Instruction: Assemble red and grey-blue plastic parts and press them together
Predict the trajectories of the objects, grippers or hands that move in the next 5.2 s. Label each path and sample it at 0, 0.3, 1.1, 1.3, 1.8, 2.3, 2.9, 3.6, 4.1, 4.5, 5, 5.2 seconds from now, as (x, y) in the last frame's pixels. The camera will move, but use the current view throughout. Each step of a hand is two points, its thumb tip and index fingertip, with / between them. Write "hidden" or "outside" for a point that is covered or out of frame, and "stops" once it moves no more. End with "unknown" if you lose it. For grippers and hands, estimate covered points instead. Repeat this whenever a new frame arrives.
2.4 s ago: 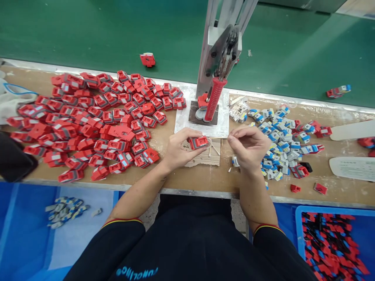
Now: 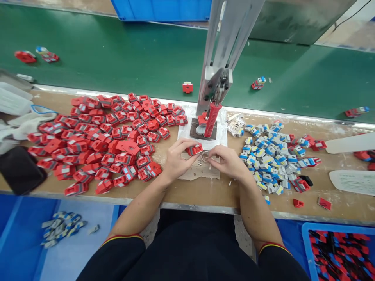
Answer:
red plastic shell: (195, 149) (190, 144) (196, 153) (195, 155) (201, 157) (202, 164) (203, 157) (217, 173) (221, 174) (224, 178) (236, 182) (238, 179)
grey-blue plastic part: hidden (281, 134) (238, 145) (228, 150) (216, 154) (211, 163) (209, 167) (221, 186) (223, 186) (227, 191) (241, 193) (242, 190)
left hand: (199, 152)/(199, 144) (196, 148)/(191, 139) (202, 157)/(197, 148) (203, 158)/(197, 149) (208, 164)/(206, 151) (210, 173)/(210, 157) (202, 179)/(205, 155) (220, 194)/(220, 167) (223, 193)/(221, 170) (235, 196)/(228, 177) (245, 191)/(242, 186) (247, 188)/(245, 181)
right hand: (211, 158)/(212, 159) (269, 136)/(268, 136) (242, 154)/(246, 135) (231, 157)/(230, 141) (216, 162)/(214, 150) (214, 165)/(203, 159) (198, 177)/(208, 150) (249, 169)/(220, 169) (234, 162)/(222, 171) (257, 169)/(224, 172) (256, 171)/(233, 177) (249, 169)/(230, 173)

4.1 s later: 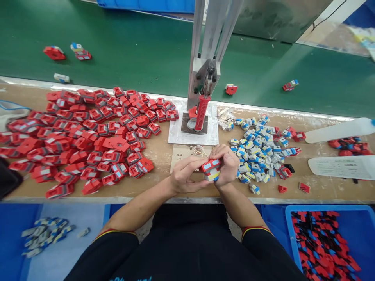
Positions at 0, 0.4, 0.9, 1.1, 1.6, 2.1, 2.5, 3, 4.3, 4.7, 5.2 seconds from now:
red plastic shell: (211, 165) (214, 168) (225, 171) (227, 168) (224, 174) (219, 179) (218, 185) (208, 175) (212, 178) (211, 190) (215, 199)
grey-blue plastic part: (213, 176) (217, 180) (230, 181) (230, 178) (231, 184) (224, 193) (222, 199) (201, 166) (204, 167) (205, 177) (209, 185)
left hand: (214, 183)/(211, 161) (224, 184)/(217, 166) (233, 178)/(230, 174) (235, 175)/(233, 169) (238, 189)/(227, 174) (228, 199)/(220, 174) (221, 206)/(214, 179) (194, 153)/(207, 174) (213, 195)/(203, 174) (214, 200)/(201, 178) (213, 211)/(197, 189)
right hand: (223, 152)/(212, 162) (243, 157)/(213, 162) (243, 159)/(222, 167) (236, 158)/(219, 164) (241, 153)/(222, 164) (261, 176)/(224, 175) (253, 174)/(223, 181) (222, 158)/(201, 165) (251, 166)/(204, 167) (245, 188)/(204, 180) (239, 190)/(206, 187)

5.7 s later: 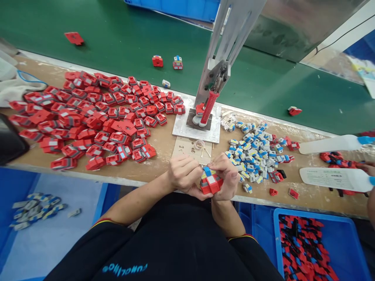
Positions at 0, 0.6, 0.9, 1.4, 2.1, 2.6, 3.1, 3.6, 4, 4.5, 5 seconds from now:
red plastic shell: (212, 185) (213, 184) (216, 182) (213, 177) (199, 145) (233, 123) (239, 100) (277, 106) stops
grey-blue plastic part: (207, 173) (210, 171) (213, 168) (212, 163) (207, 149) (242, 122) (245, 96) (283, 104) stops
red and grey-blue assembled piece: (200, 109) (200, 109) (200, 109) (200, 109) (200, 109) (200, 109) (200, 109) (199, 108) (196, 110) (216, 125) (244, 99)
red-handled press lever: (209, 108) (209, 108) (209, 108) (209, 108) (209, 108) (209, 108) (209, 108) (209, 110) outside outside outside
left hand: (215, 197)/(194, 181) (214, 195)/(207, 169) (218, 191)/(212, 166) (213, 187)/(209, 160) (193, 138)/(203, 155) (176, 126)/(182, 134) (188, 113)/(188, 105) (201, 116)/(204, 107) (199, 118)/(199, 112) (214, 141)/(209, 129) (176, 105)/(179, 99)
right hand: (233, 171)/(207, 173) (237, 176)/(210, 171) (241, 177)/(213, 168) (237, 177)/(211, 161) (199, 156)/(206, 137) (237, 126)/(243, 124) (244, 99)/(242, 97) (224, 131)/(218, 128) outside/(261, 50) (211, 141)/(214, 134) (246, 101)/(242, 97)

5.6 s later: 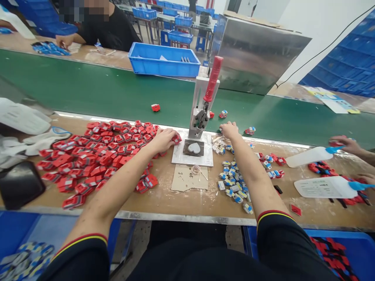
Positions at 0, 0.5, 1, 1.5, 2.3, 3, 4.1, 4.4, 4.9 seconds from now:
thin glue swab stick: hidden hidden (199, 170) (197, 168) (202, 163) (197, 164) stops
red plastic shell: (176, 138) (173, 137) (183, 156) (179, 155) (189, 165) (192, 169) (186, 163) (186, 163) (188, 165)
small grey-blue plastic part: (221, 130) (224, 148) hidden hidden hidden hidden hidden hidden hidden
left hand: (173, 141)/(178, 137) (170, 141)/(173, 137) (186, 161)/(182, 152) (185, 160)/(180, 151) (194, 170)/(191, 161) (197, 174)/(195, 166) (192, 167)/(190, 160) (191, 166)/(190, 160) (194, 169)/(193, 162)
right hand: (222, 131)/(218, 128) (231, 155)/(224, 149) (200, 172)/(198, 171) (196, 167)/(199, 170) (205, 160)/(212, 163) (199, 161)/(205, 164) (198, 166)/(201, 169) (198, 166)/(200, 169) (200, 161)/(207, 165)

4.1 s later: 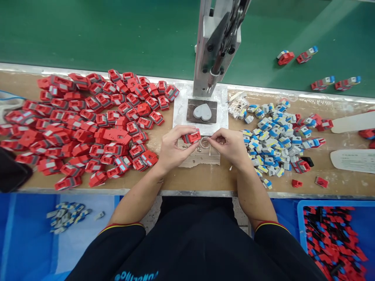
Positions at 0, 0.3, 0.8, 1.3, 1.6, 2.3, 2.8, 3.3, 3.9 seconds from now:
red plastic shell: (192, 137) (191, 137) (194, 140) (196, 140) (195, 140) (197, 143) (199, 144) (195, 139) (184, 126)
left hand: (200, 142)/(198, 133) (199, 142)/(197, 132) (203, 145)/(202, 136) (204, 145)/(203, 137) (203, 145)/(202, 136) (205, 149)/(204, 138) (206, 150)/(205, 140) (202, 148)/(200, 134) (192, 136)/(185, 121)
right hand: (208, 138)/(212, 143) (208, 139)/(211, 143) (214, 137)/(224, 141) (209, 138)/(217, 142) (211, 137)/(219, 141) (214, 137)/(225, 141) (212, 138)/(218, 144) (210, 141)/(214, 144) (244, 135)/(244, 133)

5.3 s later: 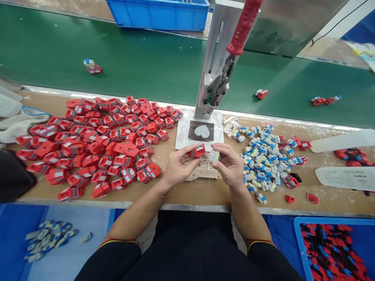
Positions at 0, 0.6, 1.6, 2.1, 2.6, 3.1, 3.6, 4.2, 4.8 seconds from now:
red-handled press lever: (245, 25) (245, 25) (245, 25) (245, 25) outside (240, 109) (221, 132) (216, 130) (217, 130)
red plastic shell: (197, 151) (198, 148) (213, 169) (186, 132) (198, 117) (204, 120) stops
grey-blue plastic part: (214, 156) (206, 154) (216, 180) (190, 141) (199, 126) (206, 129) stops
left hand: (202, 160)/(202, 146) (198, 166)/(202, 146) (214, 185)/(212, 163) (193, 148)/(191, 128) (196, 129)/(197, 116) (200, 130)/(203, 117) (201, 131)/(205, 117) stops
right hand: (212, 164)/(210, 148) (200, 159)/(204, 147) (226, 161)/(205, 165) (274, 119)/(257, 106) (222, 13)/outside (220, 109)/(218, 94) (214, 129)/(211, 123) (210, 136)/(225, 131) (213, 135)/(224, 132)

